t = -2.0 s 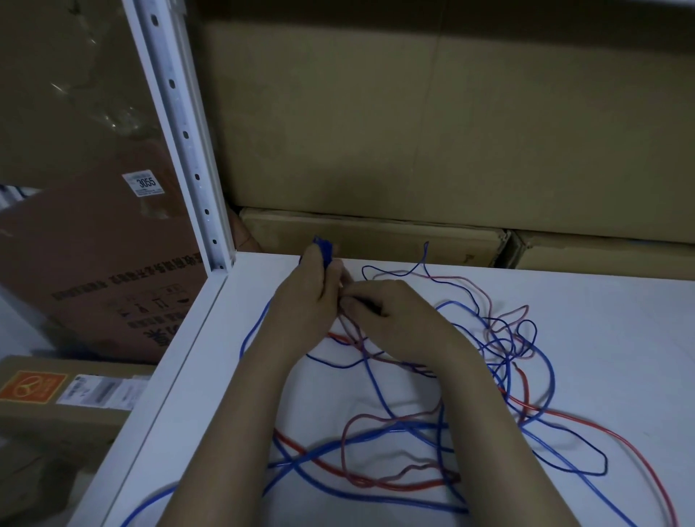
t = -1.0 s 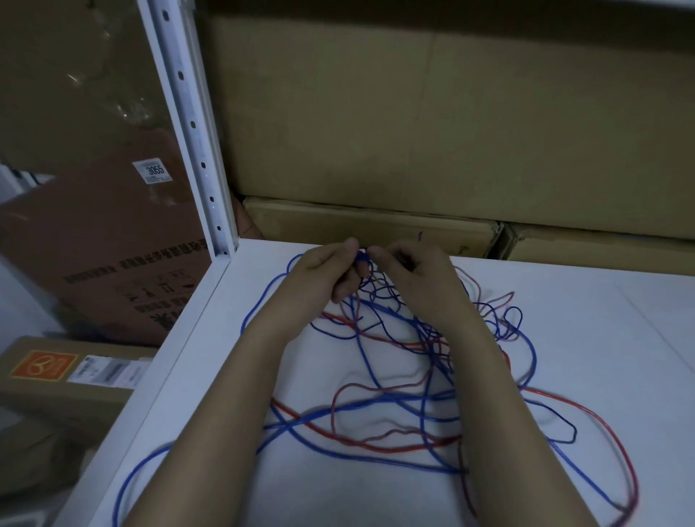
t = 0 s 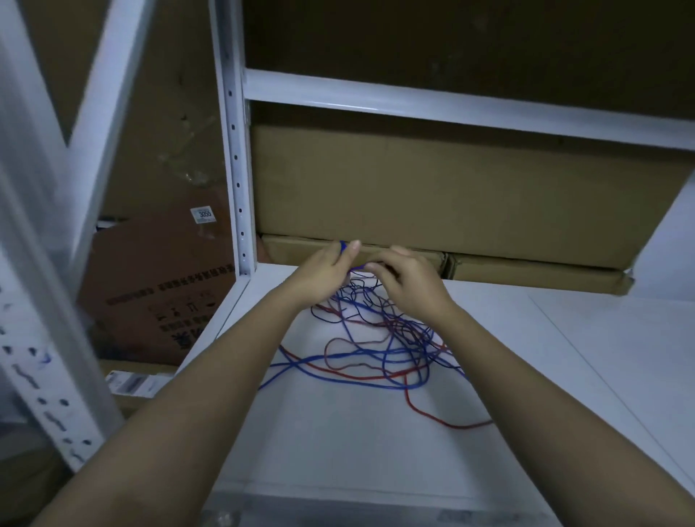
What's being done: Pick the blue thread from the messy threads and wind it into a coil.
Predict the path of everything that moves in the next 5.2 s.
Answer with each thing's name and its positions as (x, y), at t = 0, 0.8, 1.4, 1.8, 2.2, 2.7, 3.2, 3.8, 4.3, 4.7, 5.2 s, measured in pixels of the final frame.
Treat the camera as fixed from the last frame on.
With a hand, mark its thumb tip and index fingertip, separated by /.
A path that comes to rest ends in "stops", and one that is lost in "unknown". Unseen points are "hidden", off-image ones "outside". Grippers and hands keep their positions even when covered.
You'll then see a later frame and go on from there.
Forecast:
thin dark blue thread: (350, 256) (413, 250) (399, 281) (356, 291) (337, 288) (325, 274) (344, 274) (368, 267) (375, 276) (360, 268) (365, 271)
left hand: (358, 238)/(347, 272) (403, 221)/(413, 242) (400, 272)/(388, 289) (347, 280)/(347, 295) (327, 276)/(336, 287) (314, 260)/(321, 276) (338, 262)/(337, 279) (361, 253)/(352, 271) (368, 263)/(372, 279) (345, 259)/(355, 272) (349, 261)/(357, 271)
right hand: (369, 264)/(368, 266) (420, 236)/(409, 237) (404, 265)/(402, 281) (357, 275)/(357, 287) (349, 282)/(337, 282) (354, 280)/(342, 279) (356, 263)/(349, 259) (382, 262)/(380, 261) (396, 270)/(398, 270) (381, 271)/(386, 274) (378, 277)/(365, 276)

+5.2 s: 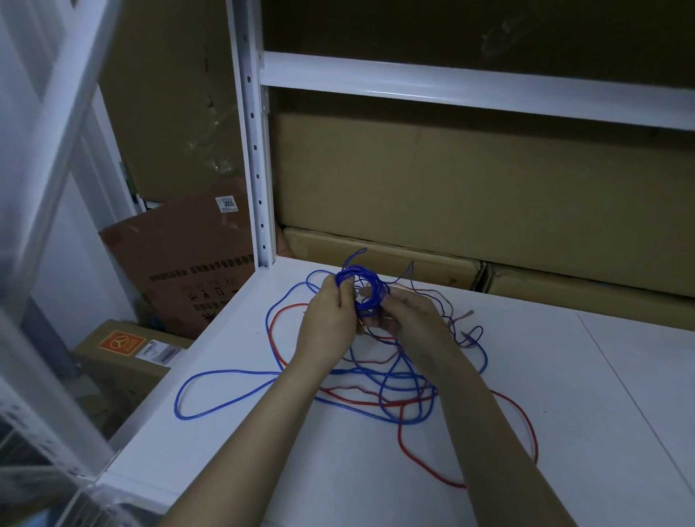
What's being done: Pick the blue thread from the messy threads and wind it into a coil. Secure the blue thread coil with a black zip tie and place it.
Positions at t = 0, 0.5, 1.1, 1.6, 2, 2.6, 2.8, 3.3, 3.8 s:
thin dark blue thread: (361, 289) (376, 282) (369, 291) (343, 299) (328, 303) (469, 365) (582, 414) outside outside
left hand: (344, 275)/(353, 288) (370, 303)/(358, 288) (354, 308)/(356, 295) (339, 287)/(331, 273) (318, 295)/(330, 298) (477, 351)/(477, 350) (584, 394)/(569, 411) outside outside
right hand: (375, 297)/(357, 297) (389, 282)/(376, 288) (376, 294)/(361, 302) (356, 297)/(339, 310) (341, 297)/(331, 304) (494, 342)/(478, 360) (616, 388)/(598, 416) outside outside

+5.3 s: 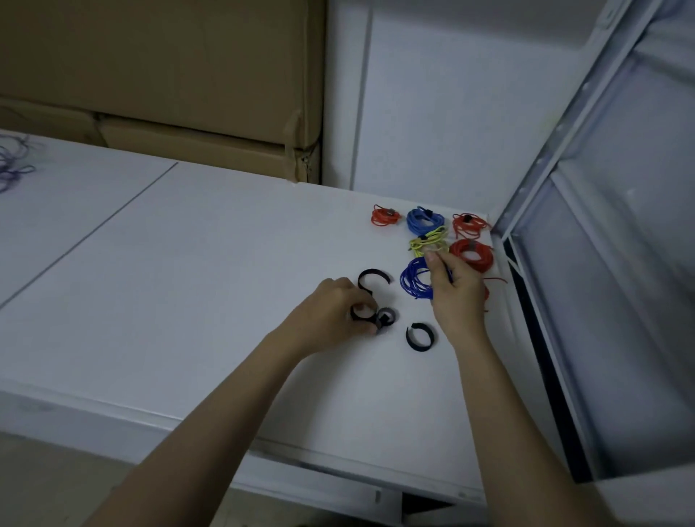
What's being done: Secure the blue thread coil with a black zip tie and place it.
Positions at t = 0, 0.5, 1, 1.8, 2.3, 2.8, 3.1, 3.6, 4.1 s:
thin dark blue thread: (419, 278) (428, 283) (401, 287) (391, 291) (387, 305) (380, 304) (378, 299) (402, 287) (385, 317)
black and grey tie strap: (386, 317) (380, 285) (379, 263) (379, 263) (373, 267) (368, 266) (368, 262) (373, 265) (366, 268)
left hand: (374, 326)/(374, 307) (379, 299)/(384, 296) (366, 274)/(375, 272) (329, 290)/(348, 283) (366, 261)/(376, 264) (372, 253)/(365, 238) (374, 262)/(369, 259) (359, 264)/(372, 252) (358, 250)/(369, 252)
right hand: (431, 254)/(421, 253) (442, 260)/(431, 259) (404, 260)/(395, 263) (390, 267)/(381, 267) (379, 279)/(372, 277) (379, 279)/(368, 276) (378, 277)/(371, 269) (401, 255)/(389, 252) (375, 292)/(364, 274)

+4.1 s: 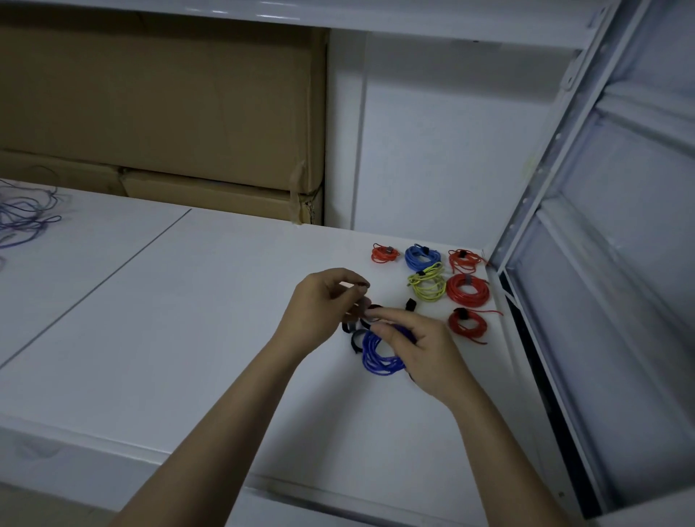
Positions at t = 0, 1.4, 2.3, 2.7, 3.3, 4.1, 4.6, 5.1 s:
thin dark blue thread: (386, 351) (390, 327) (370, 326) (372, 330) (372, 339) (361, 330) stops
black and grey tie strap: (366, 304) (372, 290) (366, 298) (366, 299) (366, 305) (364, 295) (374, 302) (364, 311)
left hand: (359, 288)/(369, 290) (372, 312)/(382, 281) (364, 309)/(372, 284) (364, 308)/(372, 284) (361, 311)/(373, 290) (357, 287)/(371, 269) (366, 293)/(377, 247) (361, 309)/(366, 292)
right hand: (375, 327)/(364, 310) (387, 292)/(391, 302) (392, 313)/(381, 290) (381, 312)/(376, 302) (371, 317)/(372, 304) (378, 312)/(372, 296) (376, 307)/(370, 305) (371, 313)/(367, 297)

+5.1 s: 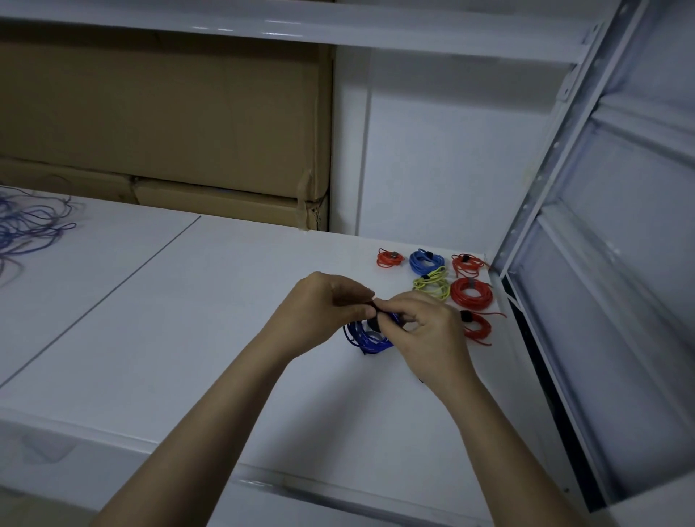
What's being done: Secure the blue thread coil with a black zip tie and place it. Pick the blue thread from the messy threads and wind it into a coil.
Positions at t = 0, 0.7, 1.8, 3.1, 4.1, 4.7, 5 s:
thin dark blue thread: (372, 334) (374, 339) (385, 287) (384, 278) hidden hidden hidden
black and grey tie strap: (374, 312) (370, 313) (369, 282) hidden hidden hidden hidden
left hand: (371, 310)/(376, 294) (371, 310)/(364, 304) (375, 277)/(378, 279) (378, 269)/(372, 253) outside outside outside
right hand: (381, 314)/(377, 298) (382, 316)/(368, 306) (409, 283)/(401, 272) (447, 278)/(440, 270) outside outside outside

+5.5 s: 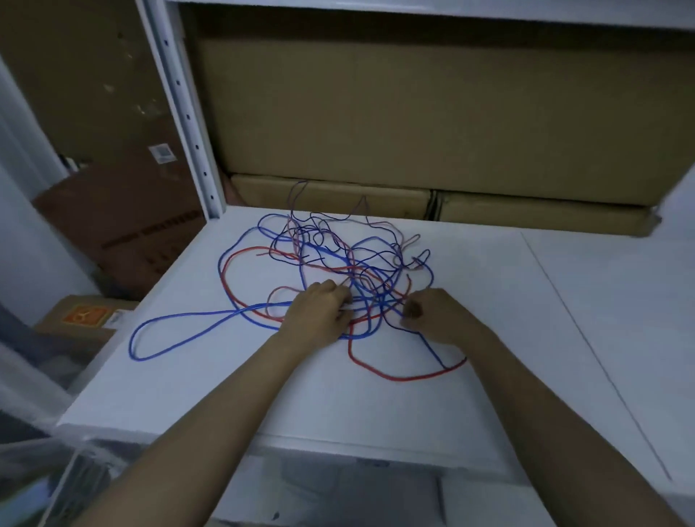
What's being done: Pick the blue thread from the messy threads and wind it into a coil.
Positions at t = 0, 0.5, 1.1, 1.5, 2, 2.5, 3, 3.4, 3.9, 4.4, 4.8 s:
thick bright blue thread: (364, 304) (342, 307) (331, 256) (344, 186) (304, 109) (264, 164) (271, 181) (290, 171) (283, 169) (281, 173) (273, 162)
left hand: (350, 307)/(348, 296) (371, 331)/(357, 332) (321, 198)/(331, 214) (304, 73)/(318, 84) (229, 46)/(246, 54) (170, 91)/(190, 89) (278, 204)/(267, 223) (268, 186)/(258, 192) (273, 167)/(279, 166) (274, 174)/(281, 182) (257, 173)/(266, 187)
right hand: (400, 320)/(409, 320) (371, 301)/(376, 289) (373, 226)/(356, 201) (360, 131)/(360, 169) (316, 48)/(304, 44) (289, 153)/(271, 158) (310, 132)/(302, 132) (311, 165)/(299, 164) (306, 169)/(301, 171) (301, 189)/(302, 188) (314, 158)/(311, 154)

